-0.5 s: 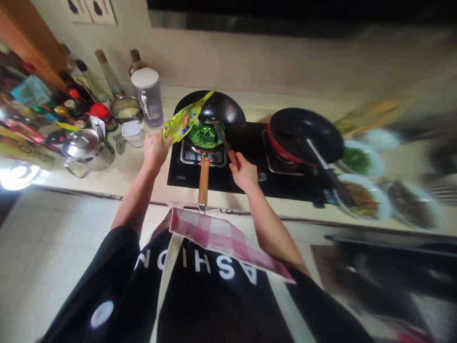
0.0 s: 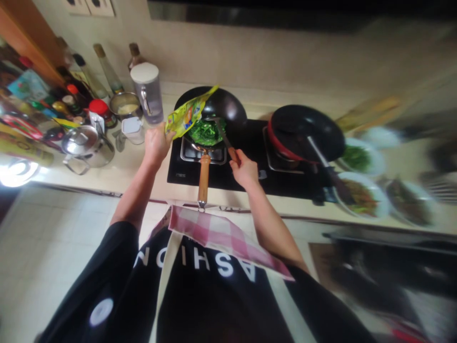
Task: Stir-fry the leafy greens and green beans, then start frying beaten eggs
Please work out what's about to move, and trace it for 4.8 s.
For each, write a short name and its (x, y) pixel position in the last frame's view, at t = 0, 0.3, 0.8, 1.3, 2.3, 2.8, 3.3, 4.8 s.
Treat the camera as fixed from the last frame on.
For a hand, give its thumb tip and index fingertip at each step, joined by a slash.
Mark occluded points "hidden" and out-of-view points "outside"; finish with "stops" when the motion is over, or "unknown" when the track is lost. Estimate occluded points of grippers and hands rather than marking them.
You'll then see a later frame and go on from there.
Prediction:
yellow-green seasoning pouch: (187, 114) (188, 116) (185, 112) (184, 110) (187, 118) (145, 105) (170, 139) (117, 156)
metal spatula with wooden handle: (227, 141) (227, 142) (226, 142) (227, 141) (228, 142) (225, 150) (225, 150) (252, 129)
left hand: (174, 134)/(168, 131) (174, 131)/(168, 129) (172, 132)/(166, 128) (171, 132)/(167, 128) (173, 137)/(168, 135) (152, 136)/(145, 126) (161, 171)/(159, 157) (217, 179)/(210, 180)
right hand: (232, 163)/(235, 153) (232, 162)/(236, 152) (232, 162)/(236, 153) (232, 163)/(235, 152) (233, 163)/(236, 152) (231, 161)/(245, 146) (180, 149)/(188, 156) (279, 105)/(279, 100)

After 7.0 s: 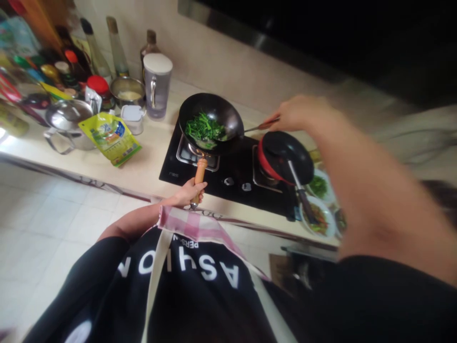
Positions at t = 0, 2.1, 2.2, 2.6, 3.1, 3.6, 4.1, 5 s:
metal spatula with wooden handle: (248, 131) hidden (232, 133) (228, 140) (243, 152) (227, 149) (225, 145) (223, 135)

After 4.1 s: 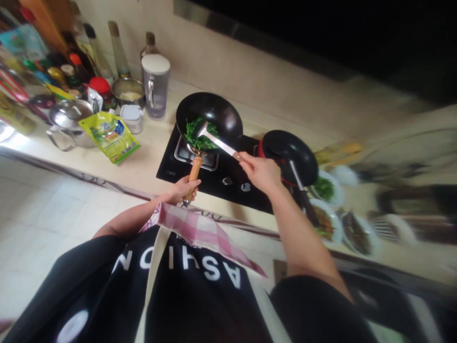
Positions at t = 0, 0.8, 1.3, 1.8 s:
metal spatula with wooden handle: (221, 144) (220, 134) (232, 151) hidden
right hand: (243, 163)/(241, 155) (237, 152)/(237, 144) (254, 170)/(253, 162) unknown

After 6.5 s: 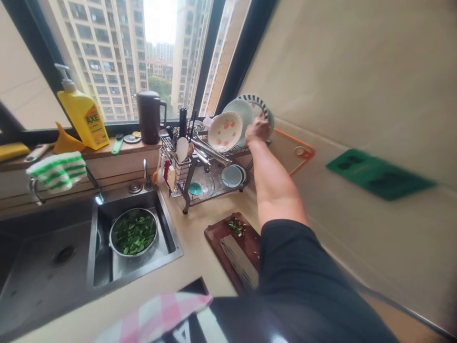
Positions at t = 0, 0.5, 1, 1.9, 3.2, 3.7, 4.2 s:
pale blue-white plate: hidden hidden (147, 213) (69, 251) (86, 248) (78, 246) (88, 248)

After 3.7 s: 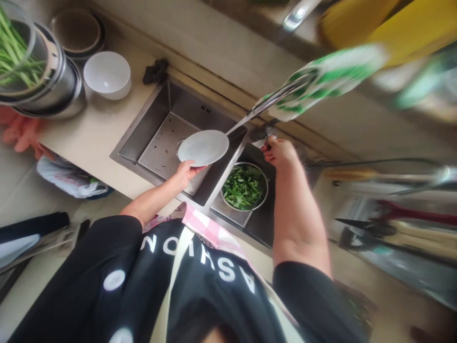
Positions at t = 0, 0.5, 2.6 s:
pale blue-white plate: (203, 149) (205, 154) (105, 222)
left hand: (194, 161)/(193, 153) (196, 164)/(191, 155) (98, 248)/(96, 235)

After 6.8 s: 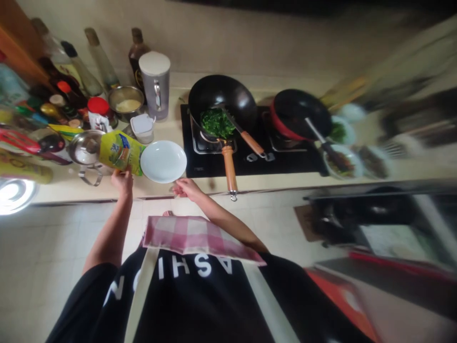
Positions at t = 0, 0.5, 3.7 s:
metal spatula with wooden handle: (241, 131) (241, 131) (245, 106)
left hand: (127, 169)/(127, 171) (129, 176)/(123, 175) (236, 175)/(229, 176)
right hand: (174, 180)/(175, 183) (228, 215)/(227, 215) (271, 98)/(270, 91)

